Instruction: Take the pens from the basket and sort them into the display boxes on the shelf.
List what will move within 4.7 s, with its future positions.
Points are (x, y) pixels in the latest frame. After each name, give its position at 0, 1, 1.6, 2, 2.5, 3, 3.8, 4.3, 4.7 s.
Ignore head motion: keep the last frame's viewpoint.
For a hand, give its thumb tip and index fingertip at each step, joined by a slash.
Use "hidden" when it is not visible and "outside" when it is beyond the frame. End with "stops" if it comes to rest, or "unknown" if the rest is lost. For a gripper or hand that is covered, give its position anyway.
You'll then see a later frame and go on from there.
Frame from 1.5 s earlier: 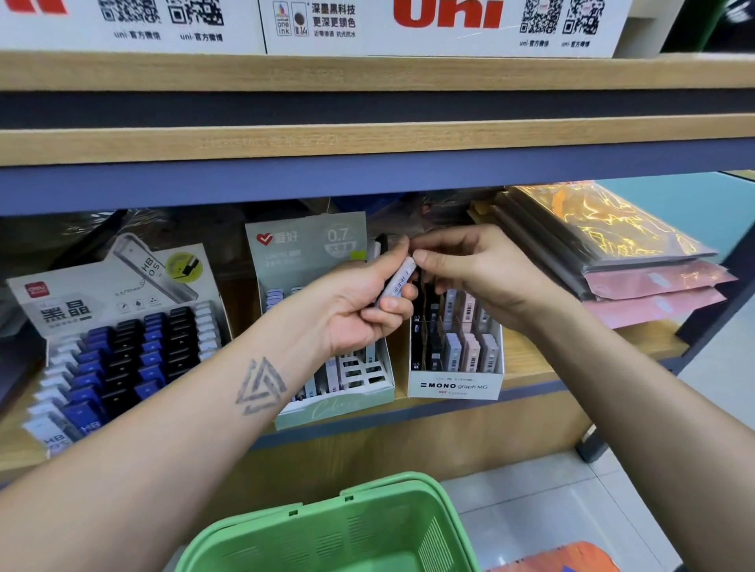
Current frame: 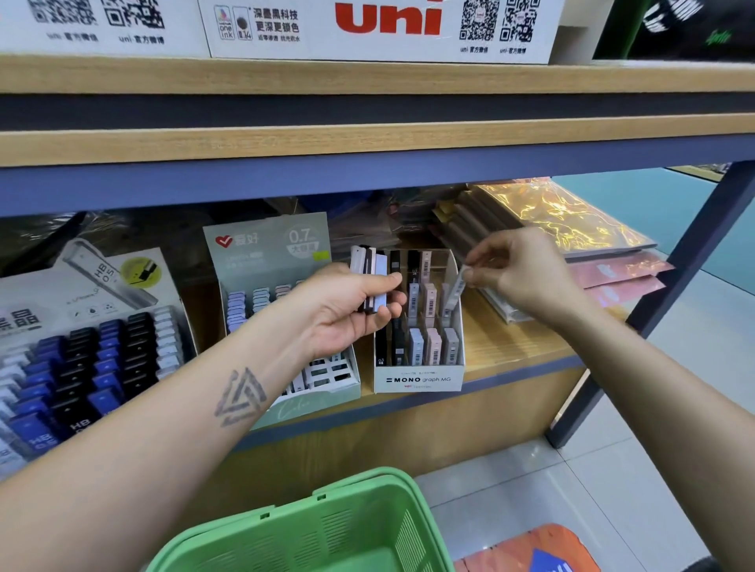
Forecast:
bunch of pencil lead cases: (369, 274) (373, 281) (364, 277) (356, 259) (349, 258) (347, 260) (355, 282) (359, 264) (354, 252)
grey lead case: (454, 291) (443, 311) stops
light blue lead case: (380, 281) (388, 293) (399, 291) (418, 274) (416, 297) (412, 308) stops
pink lead case: hidden hidden (377, 283) (370, 261) (361, 261) (360, 263) (390, 287) (400, 292) (450, 267)
left hand: (402, 284)/(400, 288) (406, 298)/(407, 301) (394, 293)/(398, 300) (386, 267)/(387, 273) (376, 270)/(375, 271) (375, 274)/(374, 278) (387, 301)/(399, 307) (394, 283)/(397, 299) (388, 263)/(393, 280)
right hand: (466, 276)/(468, 265) (455, 281)/(447, 275) (415, 277)/(405, 273) (417, 275)/(411, 249) (424, 271)/(416, 262) (423, 287)/(411, 291) (401, 270)/(406, 267) (412, 299)/(409, 288) (452, 262)/(450, 247)

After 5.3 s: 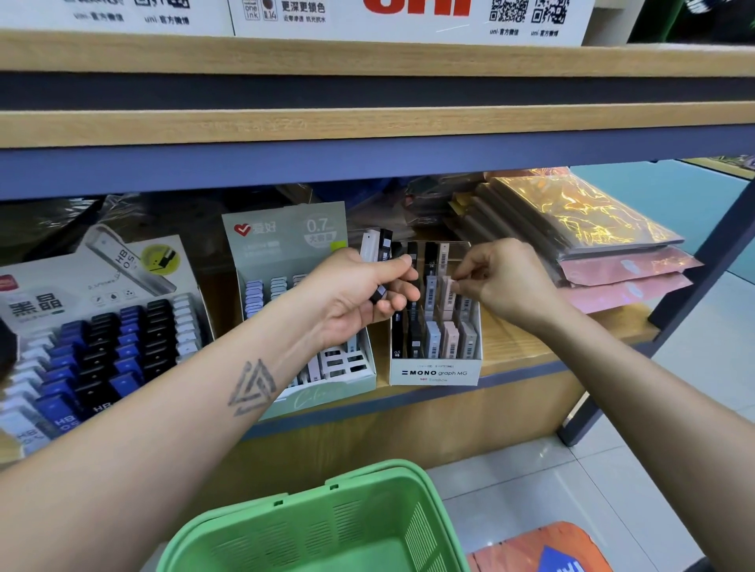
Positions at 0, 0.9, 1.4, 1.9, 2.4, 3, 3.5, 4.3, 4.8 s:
bunch of pencil lead cases: (376, 252) (379, 270) (377, 252) (380, 249) (361, 232) (369, 245) (367, 253) (363, 250) (361, 250)
dark grey lead case: hidden (416, 285) (416, 286) (413, 276) (462, 215) (429, 255) stops
black lead case: hidden hidden hidden hidden (371, 229) (379, 243) (402, 265) (439, 245) (440, 261)
left hand: (409, 264)/(415, 282) (410, 289)/(424, 299) (400, 283)/(406, 277) (409, 272)/(410, 277) (384, 249)/(391, 267) (388, 265)/(387, 275) (396, 280)/(404, 281) (389, 275)/(400, 282) (383, 276)/(396, 283)
right hand: (453, 286)/(454, 282) (434, 275)/(432, 262) (429, 307)/(424, 280) (413, 291)/(415, 274) (466, 212)/(464, 200) (437, 252)/(433, 237) (413, 245)/(410, 245) (451, 224)/(446, 213) (444, 248)/(439, 241)

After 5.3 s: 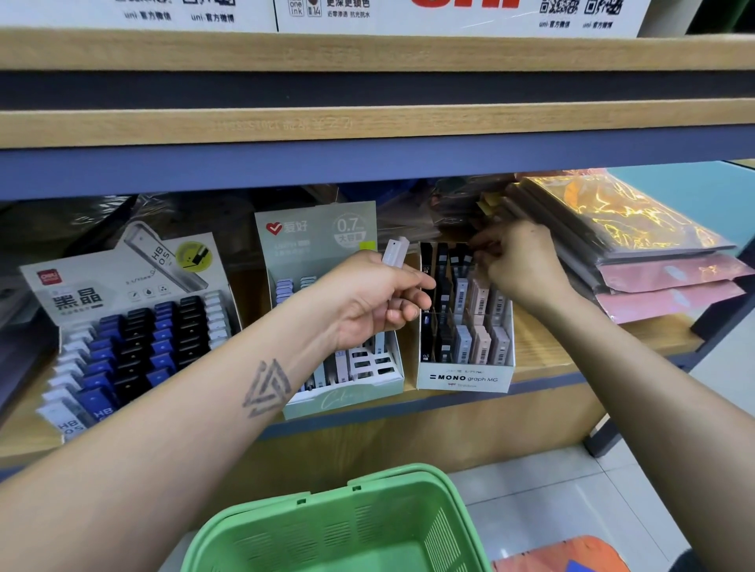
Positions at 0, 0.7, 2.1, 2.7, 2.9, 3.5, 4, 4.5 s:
bunch of pencil lead cases: (394, 255) (399, 260) (419, 275) (428, 255) (450, 279) (474, 265) hidden hidden
pale grey lead case: hidden hidden (462, 241) (431, 258) (461, 267) (504, 239) (521, 240) (495, 266)
left hand: (417, 283)/(430, 290) (425, 289)/(436, 297) (434, 254)/(450, 263) (451, 247)/(460, 259) (478, 259)/(485, 274) (504, 234)/(524, 252) (466, 218)/(466, 218) (467, 259)/(453, 256)
right hand: (484, 252)/(471, 237) (487, 258)/(465, 239) (475, 258)/(474, 244) (468, 251)/(460, 233) (485, 254)/(466, 229) (526, 237)/(515, 211) (535, 220)/(533, 202) (503, 255)/(491, 243)

